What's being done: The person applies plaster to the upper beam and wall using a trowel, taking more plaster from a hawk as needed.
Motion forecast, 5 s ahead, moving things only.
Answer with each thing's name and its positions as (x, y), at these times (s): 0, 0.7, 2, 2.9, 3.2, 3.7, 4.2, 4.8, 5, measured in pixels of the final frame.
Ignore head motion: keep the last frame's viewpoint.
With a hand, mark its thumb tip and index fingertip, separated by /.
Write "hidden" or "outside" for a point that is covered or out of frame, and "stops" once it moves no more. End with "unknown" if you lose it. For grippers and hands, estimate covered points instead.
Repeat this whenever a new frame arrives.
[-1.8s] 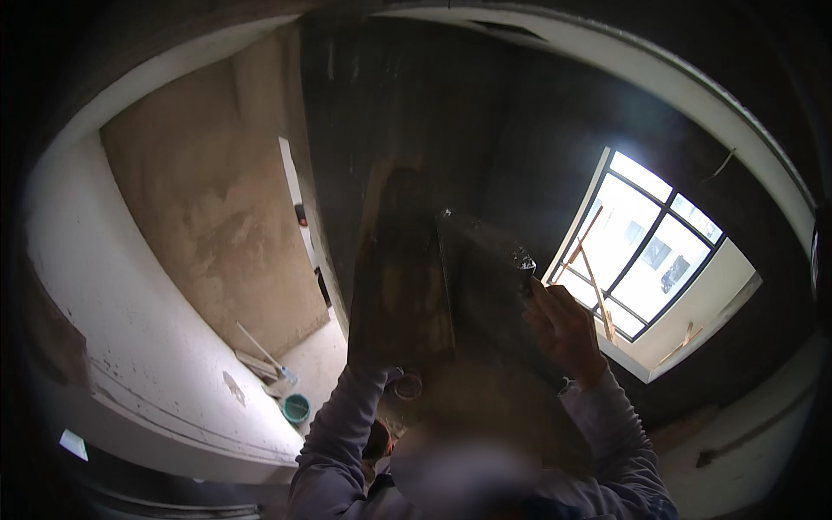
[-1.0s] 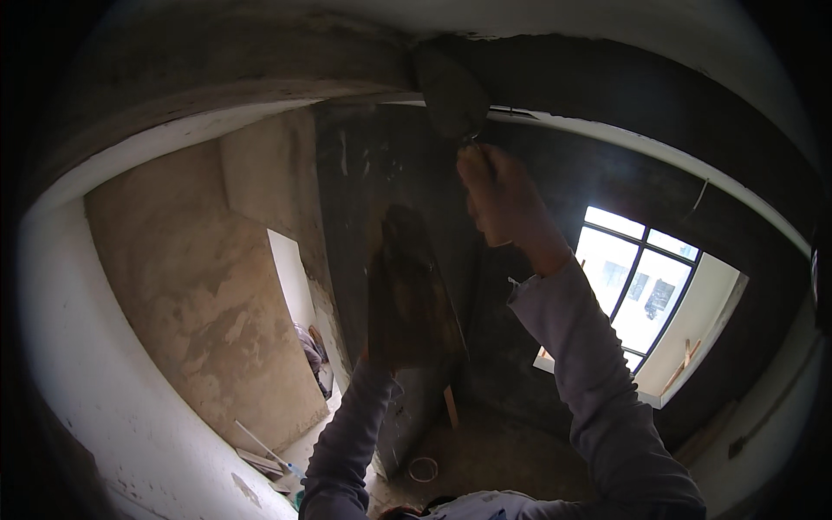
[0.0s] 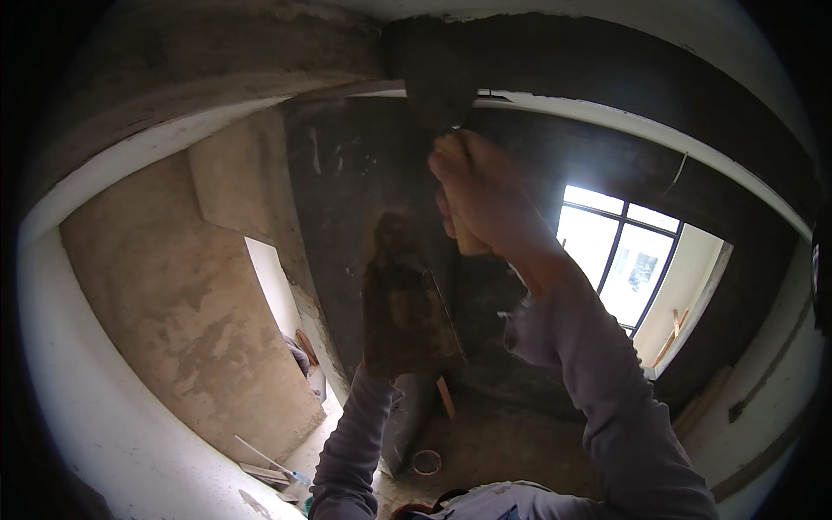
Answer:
pointed trowel with wooden handle: (443, 101) (469, 132) (470, 118) (549, 123) (452, 89) (640, 118) (469, 104) (484, 125) (434, 102)
rectangular plaster hawk: (407, 303) (394, 308) (391, 316) (404, 326) (398, 333) (437, 325) (427, 342) (393, 348) (382, 352)
left hand: (401, 306)/(390, 270) (399, 309)/(379, 275) (401, 320)/(372, 285) (406, 325)/(390, 292) (377, 336)/(383, 307) (409, 324)/(425, 300) (401, 343)/(406, 316) (375, 354)/(373, 327) (376, 358)/(363, 329)
right hand: (434, 157)/(437, 155) (452, 198)/(460, 181) (452, 187)/(456, 175) (535, 187)/(533, 172) (436, 149)/(439, 144) (639, 174)/(631, 174) (446, 177)/(447, 152) (479, 191)/(474, 177) (422, 153)/(419, 159)

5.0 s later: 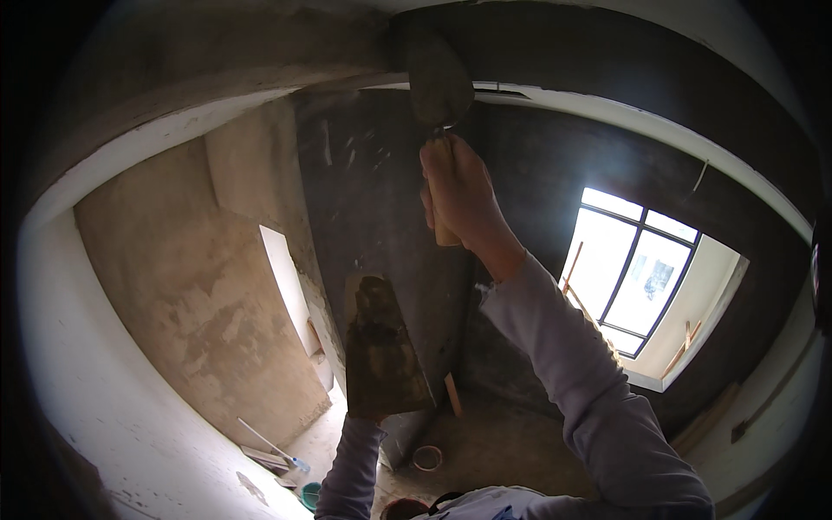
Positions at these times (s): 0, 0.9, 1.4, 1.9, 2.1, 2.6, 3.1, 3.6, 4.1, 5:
pointed trowel with wooden handle: (441, 99) (456, 80) (631, 227) (582, 334) (600, 333) (667, 368) (745, 357) (809, 324) hidden (817, 258)
rectangular plaster hawk: (382, 348) (401, 328) (450, 318) (488, 290) (519, 290) (595, 340) (680, 346) (747, 338) (752, 333) (673, 369)
left hand: (376, 354)/(365, 325) (380, 329)/(391, 308) (454, 327)/(441, 295) (472, 303)/(483, 279) (498, 304)/(511, 284) (583, 351)/(595, 338) (669, 354)/(679, 347) (740, 337)/(751, 331) (745, 331)/(757, 326) (671, 369)/(679, 358)
right hand: (427, 151)/(425, 157) (423, 134)/(428, 132) (630, 297)/(614, 288) (614, 394)/(625, 352) (620, 401)/(634, 361) (673, 423)/(692, 389) (747, 404)/(765, 380) unknown

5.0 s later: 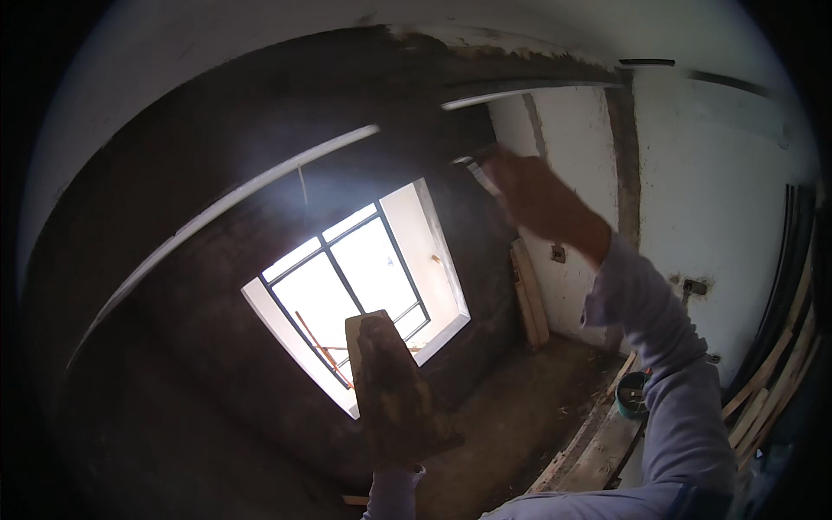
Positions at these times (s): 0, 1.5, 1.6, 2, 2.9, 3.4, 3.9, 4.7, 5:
pointed trowel with wooden handle: (424, 130) (223, 236) (241, 222) (451, 137) (519, 290) (525, 141) (512, 102) (434, 133) (510, 99)
rectangular plaster hawk: (393, 393) (345, 451) (345, 451) (350, 438) (454, 313) (478, 256) (487, 200) (441, 307) (428, 312)
left hand: (388, 399)/(389, 376) (375, 432)/(349, 406) (372, 432)/(348, 406) (354, 433)/(351, 409) (451, 316)/(464, 301) (483, 257)/(490, 240) (494, 211)/(487, 195) (415, 305)/(439, 283) (394, 319)/(419, 295)
right hand: (489, 177)/(484, 165) (329, 296)/(289, 284) (339, 282)/(300, 271) (505, 183)/(497, 170) (558, 309)/(562, 284) (574, 189)/(577, 164) (552, 117)/(551, 135) (480, 161)/(475, 184) (531, 138)/(532, 133)

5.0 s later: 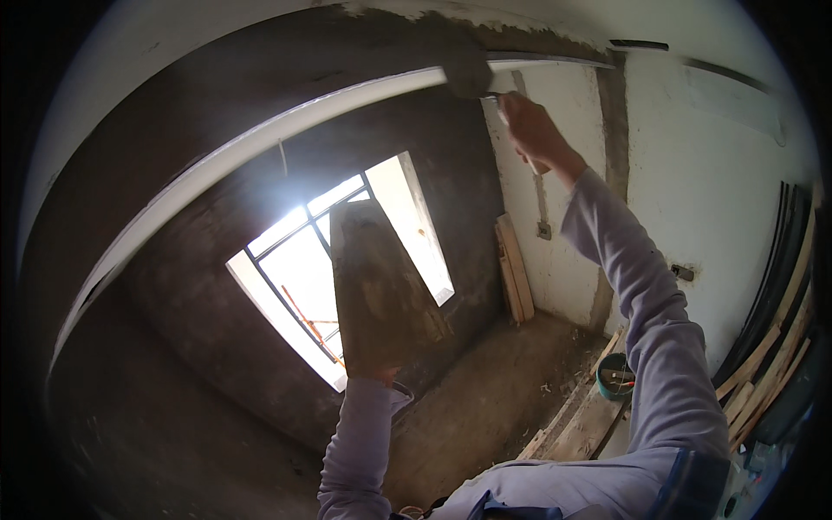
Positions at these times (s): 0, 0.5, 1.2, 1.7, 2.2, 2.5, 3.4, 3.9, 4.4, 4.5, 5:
pointed trowel with wooden handle: (468, 75) (296, 155) (208, 208) (329, 203) (258, 167) (395, 117) (162, 245) (433, 87) (443, 94) (390, 113) (513, 87)
rectangular plaster hawk: (381, 289) (350, 336) (326, 388) (327, 403) (335, 405) (322, 441) (317, 447) (327, 445) (373, 402) (376, 406) (364, 421)
left hand: (347, 296)/(372, 272) (321, 338)/(344, 311) (308, 398)/(321, 375) (312, 414)/(326, 391) (333, 403)/(328, 381) (346, 439)/(327, 419) (304, 462)/(311, 442) (321, 460)/(324, 443) (366, 416)/(368, 400) (369, 413)/(372, 397) (376, 415)/(379, 399)
right hand: (489, 114)/(491, 109) (346, 196)/(345, 207) (297, 274)/(267, 245) (411, 252)/(388, 230) (336, 220)/(303, 194) (429, 169)/(428, 171) (226, 290)/(225, 282) (483, 118)/(477, 106) (474, 153)/(465, 120) (452, 171)/(437, 147) (539, 105)/(522, 119)

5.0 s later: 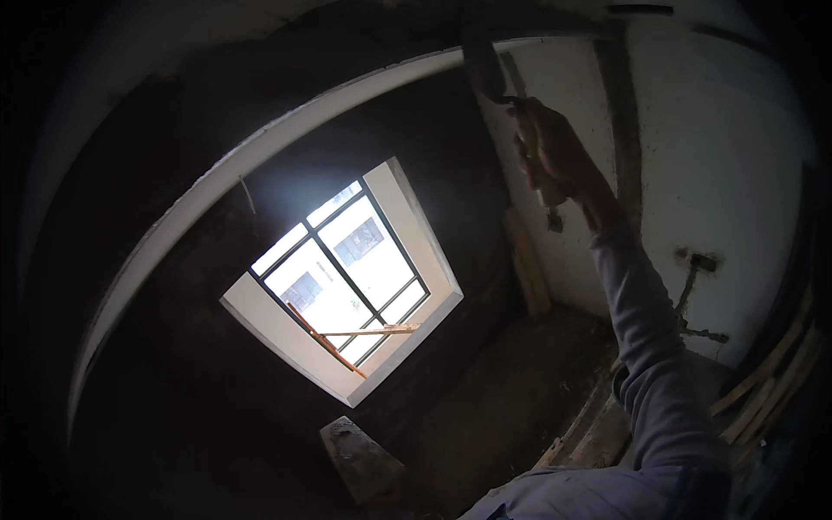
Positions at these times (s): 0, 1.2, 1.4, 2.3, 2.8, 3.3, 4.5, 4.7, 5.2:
pointed trowel with wooden handle: (487, 75) (112, 354) (121, 432) (402, 369) (479, 357) (474, 334) (475, 57) (458, 79) (394, 94)
rectangular plaster hawk: (360, 460) (348, 475) (340, 487) (358, 448) (381, 423) (405, 367) (402, 343) (390, 367) (377, 413)
left hand: (371, 454)/(376, 436) (332, 481)/(338, 457) (324, 493)/(328, 468) (346, 464)/(351, 440) (371, 437)/(380, 413) (383, 389)/(399, 369) (391, 359)/(408, 347) (378, 389)/(394, 379) (367, 422)/(383, 412)
right hand: (528, 97)/(507, 119) (194, 401)/(160, 397) (210, 430)/(177, 424) (459, 397)/(445, 368) (523, 366)/(517, 344) (513, 339)/(505, 306) (516, 84)/(489, 115) (508, 113)/(492, 146) (443, 101)/(414, 133)

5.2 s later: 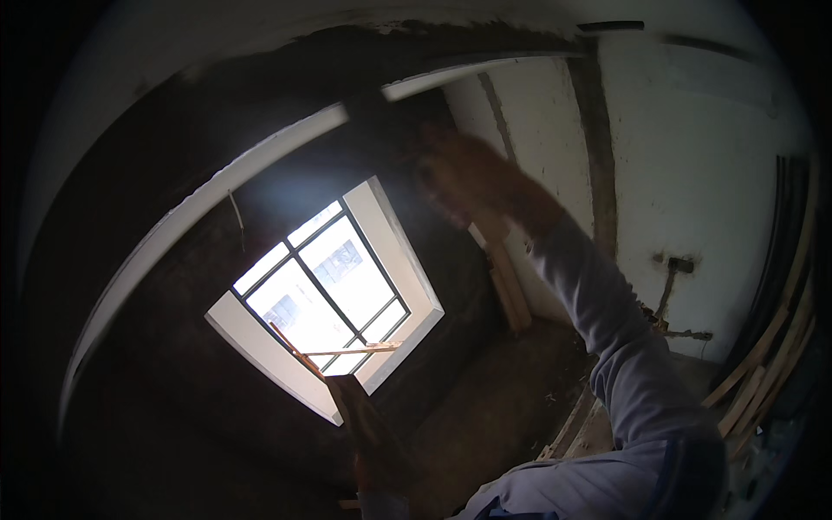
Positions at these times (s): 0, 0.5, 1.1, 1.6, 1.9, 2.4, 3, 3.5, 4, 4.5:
pointed trowel with wooden handle: (380, 130) (451, 90) (150, 257) (476, 82) (103, 383) (345, 120) (502, 274) (462, 349) (531, 330) (514, 345)
rectangular plaster hawk: (368, 432) (349, 453) (345, 464) (361, 478) (347, 490) (349, 495) (422, 416) (443, 386) (434, 389) (461, 361)
left hand: (359, 441)/(373, 431) (346, 465)/(360, 455) (333, 472)/(348, 460) (348, 502)/(350, 491) (339, 503)/(347, 493) (339, 491)/(349, 482) (402, 421)/(414, 411) (427, 398)/(440, 386) (424, 405)/(434, 391) (452, 378)/(464, 360)
right hand: (423, 137)/(397, 166) (477, 103)/(454, 127) (208, 296)/(195, 284) (471, 135)/(467, 140) (165, 386)/(155, 375) (404, 145)/(392, 130) (545, 277)/(525, 300) (508, 368)/(514, 363) (568, 357)/(566, 345) (559, 353)/(551, 339)

